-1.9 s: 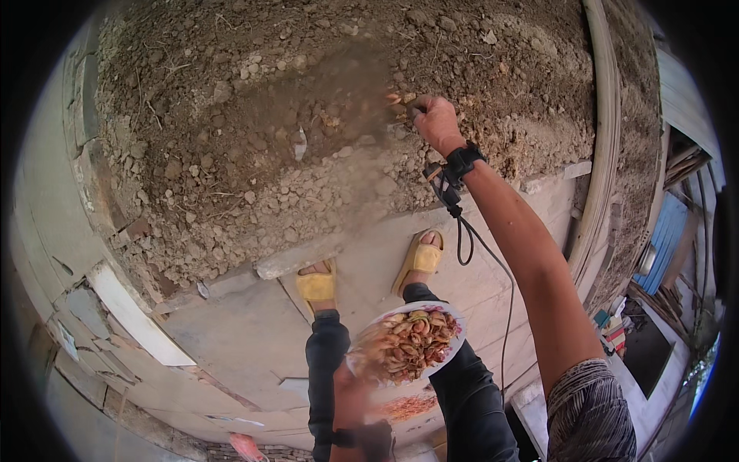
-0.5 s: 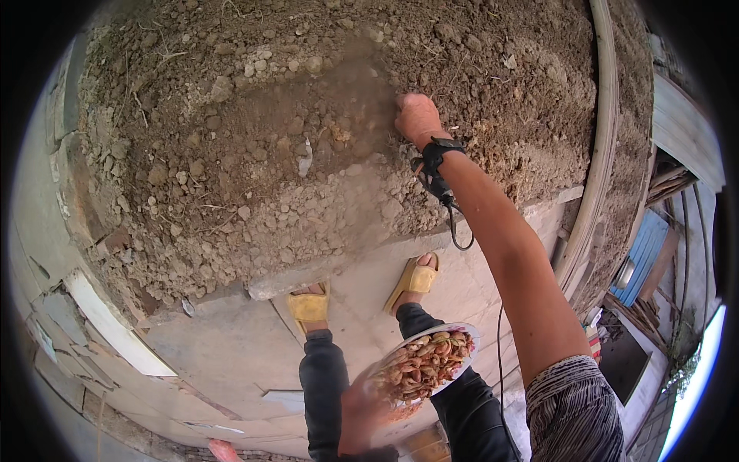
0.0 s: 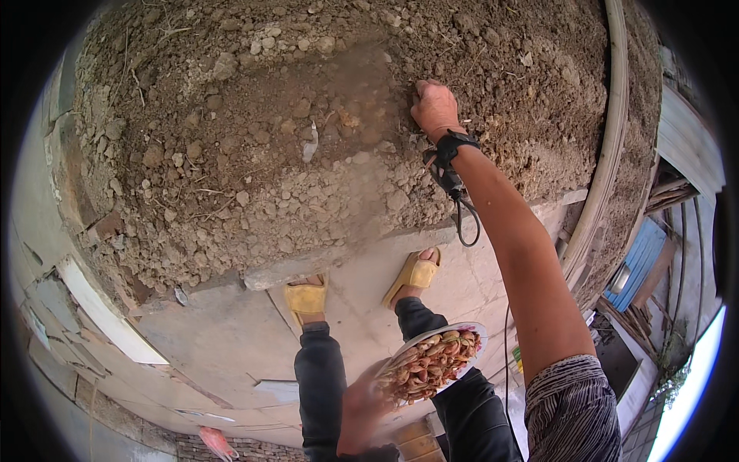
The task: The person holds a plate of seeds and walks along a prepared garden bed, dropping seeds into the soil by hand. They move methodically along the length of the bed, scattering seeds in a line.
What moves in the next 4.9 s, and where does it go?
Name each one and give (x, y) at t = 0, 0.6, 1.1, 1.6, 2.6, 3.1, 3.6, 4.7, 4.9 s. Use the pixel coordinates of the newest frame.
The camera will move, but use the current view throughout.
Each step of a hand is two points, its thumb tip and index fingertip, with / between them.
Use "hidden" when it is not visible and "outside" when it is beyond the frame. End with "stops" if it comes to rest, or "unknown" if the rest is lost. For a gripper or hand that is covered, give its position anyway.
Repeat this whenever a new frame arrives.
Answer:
white floral plate of seed bulbs: (430, 364) (437, 364) (441, 364) (444, 366) (439, 361) (441, 351) (450, 343) (393, 388) (395, 394)
left hand: (392, 402)/(386, 368) (396, 402)/(393, 364) (410, 403)/(406, 362) (415, 396)/(415, 362) (403, 398)/(406, 363) (408, 391)/(411, 354) (418, 377)/(421, 346) (372, 433)/(360, 399) (372, 439)/(357, 402)
right hand: (414, 101)/(417, 96) (424, 122)/(429, 122) (332, 86)/(333, 81) (300, 190)/(300, 185) (466, 151)/(465, 145) (482, 109)/(483, 104) (495, 218)/(497, 212) (412, 108)/(409, 105) (412, 127)/(408, 125)

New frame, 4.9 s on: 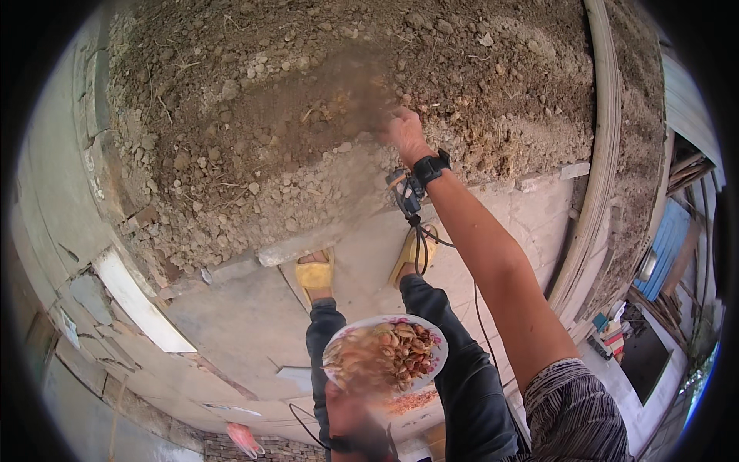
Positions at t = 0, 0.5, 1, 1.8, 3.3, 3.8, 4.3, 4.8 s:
white floral plate of seed bulbs: (386, 355) (263, 392) outside (663, 364) (651, 312) (652, 299) (653, 279) (657, 267)
left hand: (362, 399)/(350, 362) (247, 454)/(220, 389) unknown
right hand: (386, 118)/(383, 116) (522, 335)/(523, 334) (426, 447)/(422, 445) (441, 429)/(442, 425) (526, 390)/(523, 392) (546, 375)/(546, 372) (573, 356)/(573, 355) (591, 336)/(590, 336)

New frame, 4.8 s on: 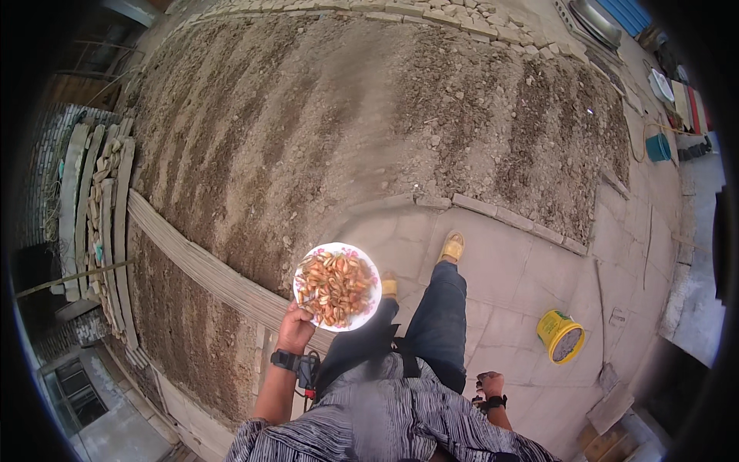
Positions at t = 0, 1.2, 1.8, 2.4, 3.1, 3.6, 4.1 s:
white floral plate of seed bulbs: (337, 286) (327, 217) (362, 176) (365, 177) (359, 182) (370, 181) (379, 181)
left hand: (310, 317)/(313, 290) (326, 235)/(319, 227) (357, 195)/(352, 184) (359, 195)/(354, 185) (355, 200)/(348, 191) (365, 198)/(359, 188) (373, 197)/(368, 185)
right hand: (481, 376)/(477, 377) (393, 183)/(393, 182) (385, 187)/(382, 186) (381, 187)/(374, 184) (397, 169)/(392, 168) (389, 162)/(389, 162) (388, 180)/(386, 179)

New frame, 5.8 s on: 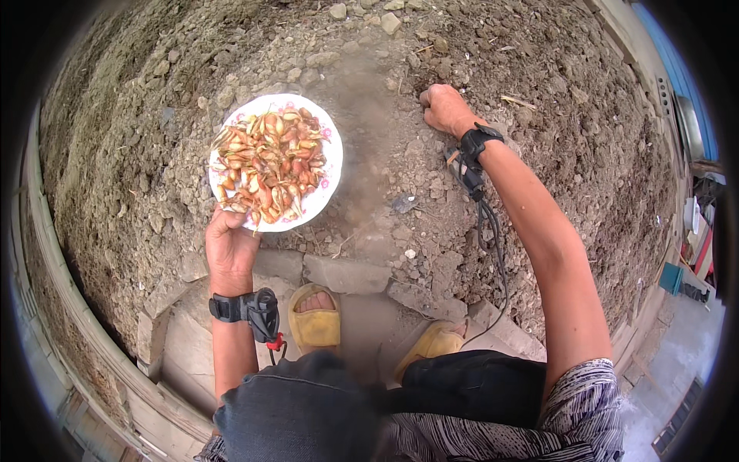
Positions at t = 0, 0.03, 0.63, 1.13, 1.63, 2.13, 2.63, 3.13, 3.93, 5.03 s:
white floral plate of seed bulbs: (275, 163) (276, 163) (304, 165) (313, 179) (329, 187) (355, 202) (370, 199) (393, 193) (383, 197) (387, 211)
small orange seed bulb: hidden hidden hidden hidden hidden hidden (378, 170) (406, 138) (516, 63) hidden
left hand: (239, 218)/(237, 179) (241, 217)/(238, 179) (264, 217)/(264, 176) (273, 229)/(273, 185) (288, 235)/(291, 186) (315, 242)/(323, 192) (327, 233)/(336, 191) (356, 219)/(365, 188) (335, 217)/(345, 191) (342, 240)/(347, 205)
right hand: (428, 110)/(426, 107) (427, 114)/(425, 110) (430, 113)/(425, 108) (449, 105)/(431, 77) (443, 129)/(425, 118) (364, 203)/(345, 196) (389, 177)/(383, 168) (416, 157)/(404, 149) (515, 66)/(517, 67) (498, 47)/(502, 44)

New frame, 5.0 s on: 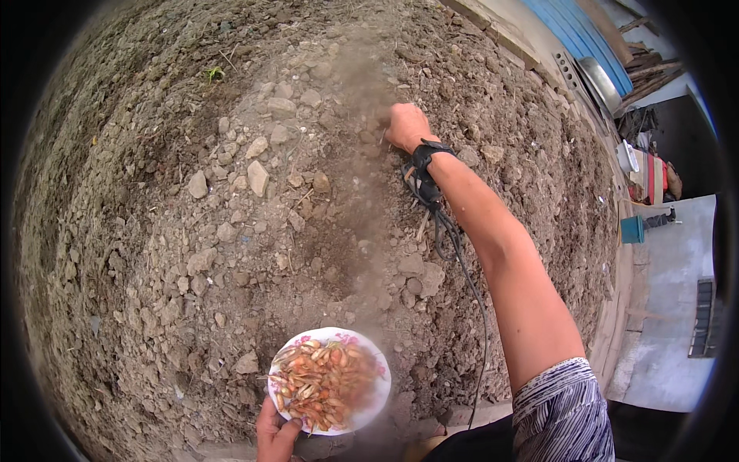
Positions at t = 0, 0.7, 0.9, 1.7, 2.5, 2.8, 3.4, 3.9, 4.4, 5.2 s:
white floral plate of seed bulbs: (329, 381) (328, 383) (329, 382) (332, 375) (341, 372) (379, 394) (391, 410) (275, 385) (337, 393) (363, 407)
left hand: (299, 424)/(291, 389) (300, 426)/(291, 388) (300, 427)/(291, 391) (305, 416)/(295, 382) (310, 409)/(302, 370) (343, 427)/(340, 387) (352, 439)/(353, 401) (255, 435)/(228, 391) (303, 430)/(295, 394) (329, 437)/(323, 399)
right hand: (391, 131)/(394, 124) (394, 132)/(393, 126) (390, 133)/(391, 128) (403, 152)/(395, 148) (451, 278)/(460, 271) (423, 377)/(417, 369) (424, 398)/(423, 388) (444, 360)/(448, 358) (433, 353)/(431, 348) (450, 364)/(449, 356)

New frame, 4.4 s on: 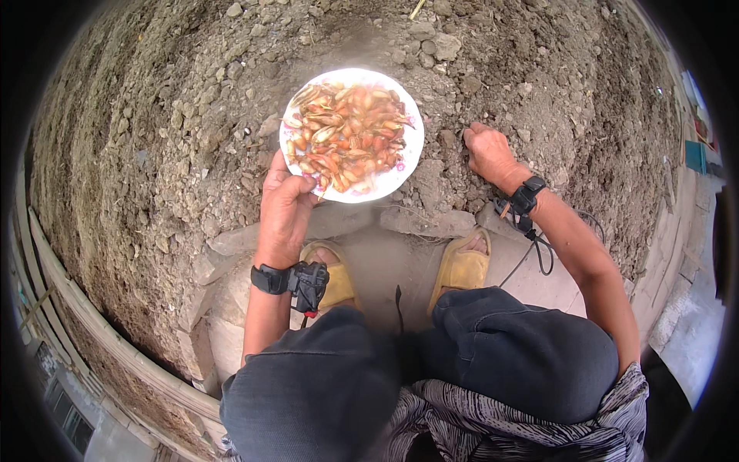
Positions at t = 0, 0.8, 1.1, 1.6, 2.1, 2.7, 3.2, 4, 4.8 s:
white floral plate of seed bulbs: (351, 135) (377, 147) (407, 155) (413, 159) (376, 148) (361, 124) (376, 104) (375, 126) (390, 138)
small orange seed bulb: hidden hidden hidden (422, 129) (514, 76) hidden hidden hidden hidden
left hand: (311, 179)/(308, 137) (337, 186)/(336, 140) (369, 189)/(371, 143) (368, 193)/(372, 147) (331, 186)/(327, 144) (319, 165)/(311, 128) (334, 143)/(331, 104) (336, 170)/(332, 128) (360, 172)/(355, 130)
right hand: (475, 152)/(472, 145) (484, 137)/(482, 128) (412, 153)/(401, 143) (431, 132)/(414, 133) (516, 76)/(515, 69) (498, 71)/(496, 62) (493, 71)/(496, 63) (491, 75)/(485, 66) (391, 156)/(389, 152)

